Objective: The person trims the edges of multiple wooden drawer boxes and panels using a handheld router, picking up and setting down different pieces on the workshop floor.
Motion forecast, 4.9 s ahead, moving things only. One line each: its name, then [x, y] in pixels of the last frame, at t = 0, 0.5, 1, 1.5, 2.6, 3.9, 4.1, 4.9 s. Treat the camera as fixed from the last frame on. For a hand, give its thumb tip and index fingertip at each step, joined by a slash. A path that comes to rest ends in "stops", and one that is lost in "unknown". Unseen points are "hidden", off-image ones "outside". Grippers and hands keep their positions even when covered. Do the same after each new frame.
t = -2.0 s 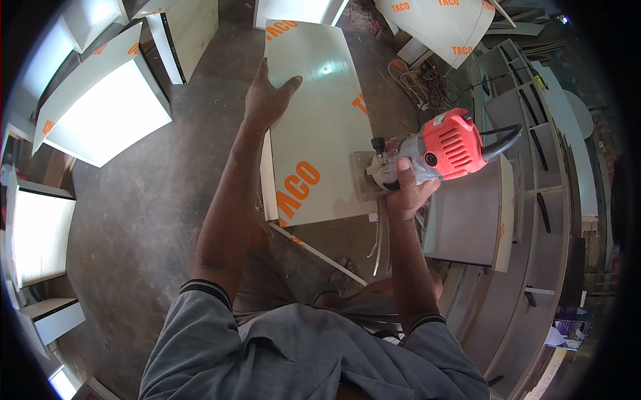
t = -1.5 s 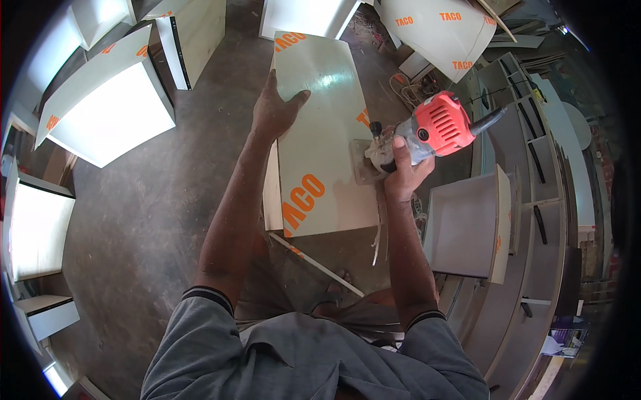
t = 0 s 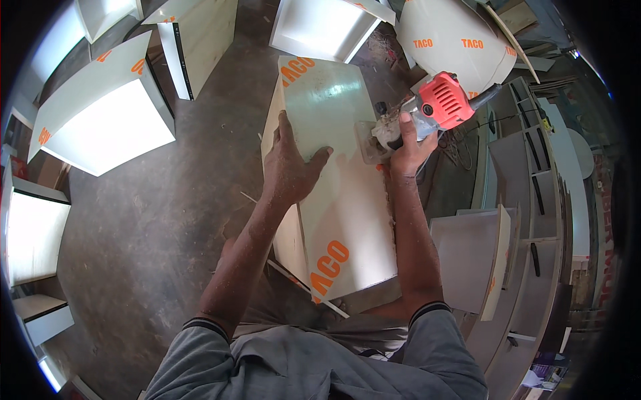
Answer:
red and silver handheld router: [423, 115] [414, 89] [403, 74] [403, 73] [381, 40] [376, 33] stops
wooden drawer box with TACO laminate front: [335, 175] [338, 173] [338, 169] [337, 174] [335, 164] [337, 162] [337, 162] [335, 169]
left hand: [327, 150]/[281, 110] [328, 153]/[286, 110] [325, 152]/[279, 115] [315, 57]/[306, 65] [315, 60]/[307, 71] [309, 68]/[309, 74] stops
right hand: [403, 111]/[418, 106] [397, 84]/[409, 83] [385, 69]/[398, 67] [385, 71]/[392, 69] [365, 36]/[376, 35] [363, 28]/[372, 26] stops

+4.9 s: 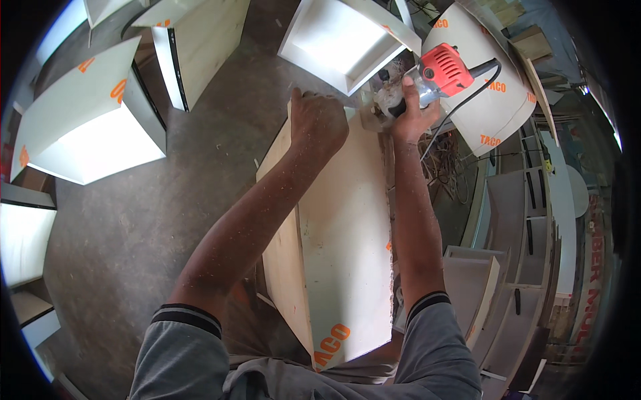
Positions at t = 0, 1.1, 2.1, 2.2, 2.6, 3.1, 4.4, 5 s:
red and silver handheld router: [423, 83] [514, 359] [492, 385] [494, 385] [489, 389] [484, 393] [488, 369] [487, 370]
wooden drawer box with TACO laminate front: [343, 230] [318, 233] [318, 233] [318, 233] [318, 233] [305, 227] [435, 185] [435, 170]
thin laminate offcut strip: hidden [422, 291] [377, 318] [300, 279] [308, 281] stops
left hand: [331, 111]/[332, 114] [427, 339]/[427, 336] [386, 349]/[388, 333] [366, 341]/[374, 325] [401, 236]/[388, 218] [362, 191]/[336, 170] [452, 152]/[449, 130] [430, 160]/[438, 132]
right hand: [412, 77]/[420, 74] [519, 354]/[522, 344] [498, 391]/[506, 378] [497, 395]/[506, 384] [494, 399]/[503, 387] outside/[498, 394] [497, 378]/[501, 364] [495, 379]/[502, 364]

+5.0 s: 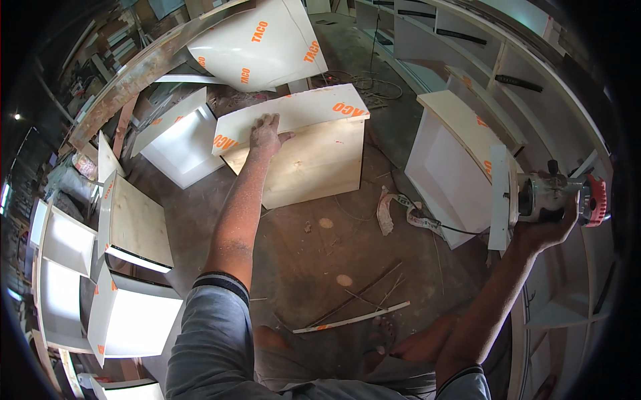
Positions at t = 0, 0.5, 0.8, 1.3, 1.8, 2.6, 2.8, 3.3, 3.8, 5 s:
red and silver handheld router: [553, 198] [542, 190] [531, 176] [508, 157] [503, 147] [347, 215] [297, 245] [263, 266] [277, 272] [261, 266]
wooden drawer box with TACO laminate front: [295, 135] [290, 139] [284, 144] stops
wooden drawer box with TACO laminate front: [128, 315] [128, 315] [128, 315] [115, 320] [127, 311] [189, 308] [187, 313] [192, 302] [201, 302] [198, 304]
left hand: [293, 132]/[275, 112] [233, 151]/[232, 140] [147, 229]/[148, 237] [106, 298]/[110, 293] [133, 300]/[133, 291] [227, 300]/[233, 291] [227, 306]/[247, 308] [192, 231]/[190, 237] [207, 233]/[201, 238] [206, 234]/[200, 238]
right hand: [573, 195]/[562, 170] [574, 187]/[569, 167] [558, 172]/[554, 152] [522, 150]/[520, 134] [507, 147]/[503, 129] [322, 227]/[339, 198] [274, 263]/[293, 234] [246, 284]/[258, 255] [257, 289]/[267, 260] [247, 281]/[253, 252]

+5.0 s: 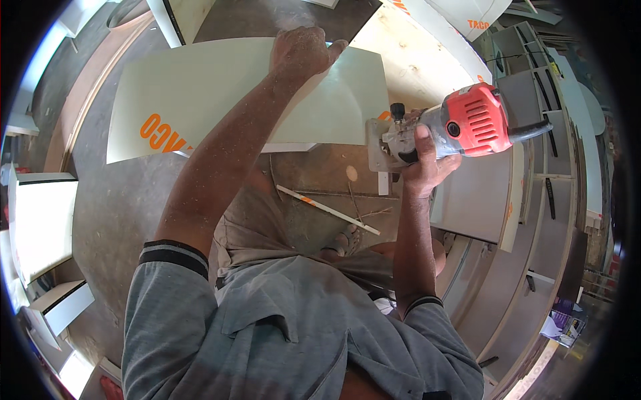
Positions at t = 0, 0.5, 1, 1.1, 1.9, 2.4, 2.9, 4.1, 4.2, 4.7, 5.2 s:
red and silver handheld router: [446, 130] [446, 123] [450, 118] [449, 118] [450, 124] [451, 123] [451, 123] [449, 122] [449, 119] [445, 103] [445, 100]
right hand: [421, 126]/[435, 111] [421, 119]/[434, 107] [425, 116]/[435, 101] [425, 115]/[435, 102] [425, 121]/[435, 107] [427, 122]/[433, 106] [423, 120]/[438, 104] [427, 120]/[432, 103] [426, 118]/[431, 101] [419, 100]/[429, 88] [424, 98]/[428, 86]

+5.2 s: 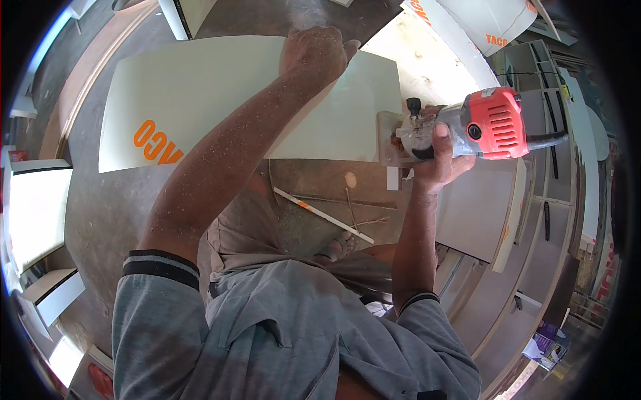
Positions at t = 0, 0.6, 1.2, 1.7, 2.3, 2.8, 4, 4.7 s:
red and silver handheld router: [463, 128] [460, 121] [455, 88] [447, 59] [443, 43] [442, 40] [494, 189] [462, 181]
wooden drawer box with TACO laminate front: [248, 100] [247, 101] [247, 102] [247, 102] [247, 103] [246, 103] [277, 101] [259, 101]
left hand: [356, 42]/[331, 50] [358, 41]/[335, 45] [358, 44]/[336, 48] [360, 47]/[335, 52] [359, 48]/[334, 57] [358, 48]/[334, 57] [299, 37]/[269, 1] [228, 65]/[209, 49]
right hand: [442, 125]/[446, 110] [434, 113]/[445, 104] [435, 77]/[447, 75] [431, 48]/[445, 47] [424, 34]/[439, 34] [423, 30]/[440, 29] [486, 184]/[493, 170] [439, 183]/[454, 159]

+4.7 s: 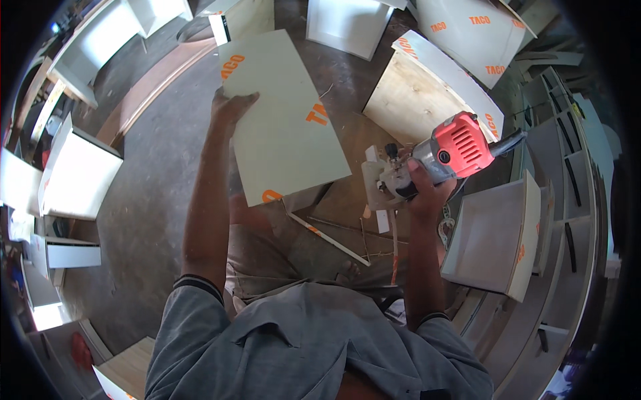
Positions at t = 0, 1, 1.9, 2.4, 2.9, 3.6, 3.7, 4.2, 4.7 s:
red and silver handheld router: [433, 160] [391, 159] [375, 113] [354, 72] [330, 44] [334, 60] [337, 69] [336, 73] [334, 65]
wooden drawer box with TACO laminate front: [280, 118] [290, 124] [289, 127] [289, 124] [289, 120] [285, 137] [283, 143] [281, 146] [291, 146]
left hand: [259, 88]/[249, 78] [260, 79]/[234, 93] [261, 80]/[235, 93] [261, 80]/[236, 93] [262, 81]/[235, 91] [256, 97]/[235, 108] [252, 103]/[230, 113] [263, 51]/[246, 44] [267, 47]/[257, 44]
right hand: [408, 160]/[423, 144] [360, 169]/[374, 139] [351, 122]/[359, 99] [336, 78]/[342, 64] [310, 48]/[326, 33] [311, 62]/[329, 49] [310, 74]/[330, 59] [309, 81]/[329, 64] [313, 71]/[330, 56]

